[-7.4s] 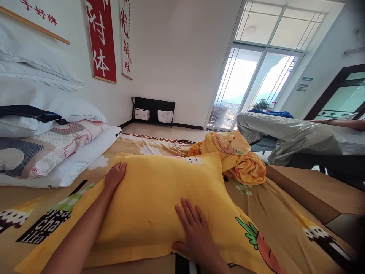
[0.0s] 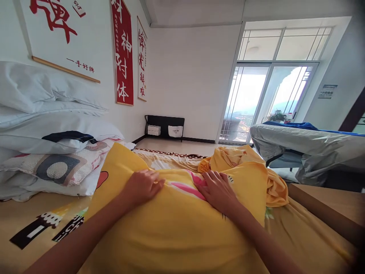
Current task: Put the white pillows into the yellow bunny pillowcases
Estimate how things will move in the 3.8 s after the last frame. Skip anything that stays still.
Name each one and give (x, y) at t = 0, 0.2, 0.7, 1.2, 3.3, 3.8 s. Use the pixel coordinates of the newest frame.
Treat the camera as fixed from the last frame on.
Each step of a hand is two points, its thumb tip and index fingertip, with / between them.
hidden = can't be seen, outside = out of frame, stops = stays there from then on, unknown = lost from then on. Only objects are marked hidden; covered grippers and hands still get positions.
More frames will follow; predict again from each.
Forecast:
yellow bunny pillow: (177, 217) (179, 220) (176, 226) (177, 227) (170, 221) (172, 217)
left hand: (162, 180)/(156, 182) (177, 173)/(172, 165) (188, 189)/(177, 185) (174, 172)/(174, 179) (172, 174)/(169, 180) (173, 177)/(169, 184)
right hand: (196, 182)/(202, 183) (197, 185)/(203, 183) (213, 182)/(225, 183) (237, 179)/(241, 182) (264, 163)/(261, 164) (283, 156)/(283, 162)

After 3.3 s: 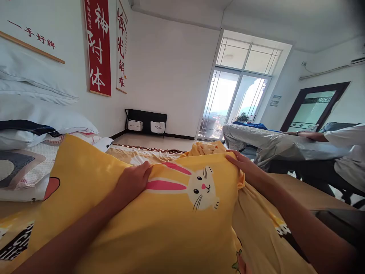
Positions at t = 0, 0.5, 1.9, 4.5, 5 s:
left hand: (149, 168)/(147, 174) (150, 171)/(146, 177) (148, 170)/(146, 176) (54, 150)/(53, 150) (44, 145)/(46, 145)
right hand: (228, 155)/(227, 156) (241, 149)/(241, 154) (246, 156)/(246, 163) (253, 164)/(253, 166) unknown

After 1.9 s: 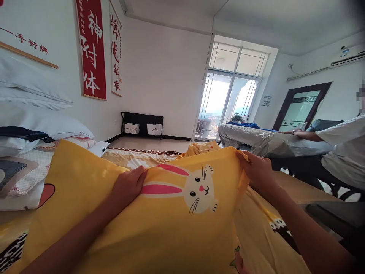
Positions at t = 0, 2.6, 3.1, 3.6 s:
left hand: (144, 172)/(142, 178) (48, 156)/(47, 156) (37, 151)/(39, 151) (40, 142)/(35, 147)
right hand: (237, 154)/(238, 161) (243, 161)/(244, 163) unknown

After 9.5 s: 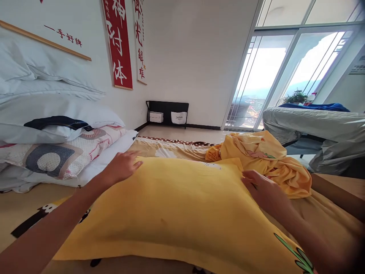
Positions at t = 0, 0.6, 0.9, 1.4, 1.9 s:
left hand: (140, 160)/(141, 153) (165, 162)/(163, 163) (152, 163)/(150, 163) stops

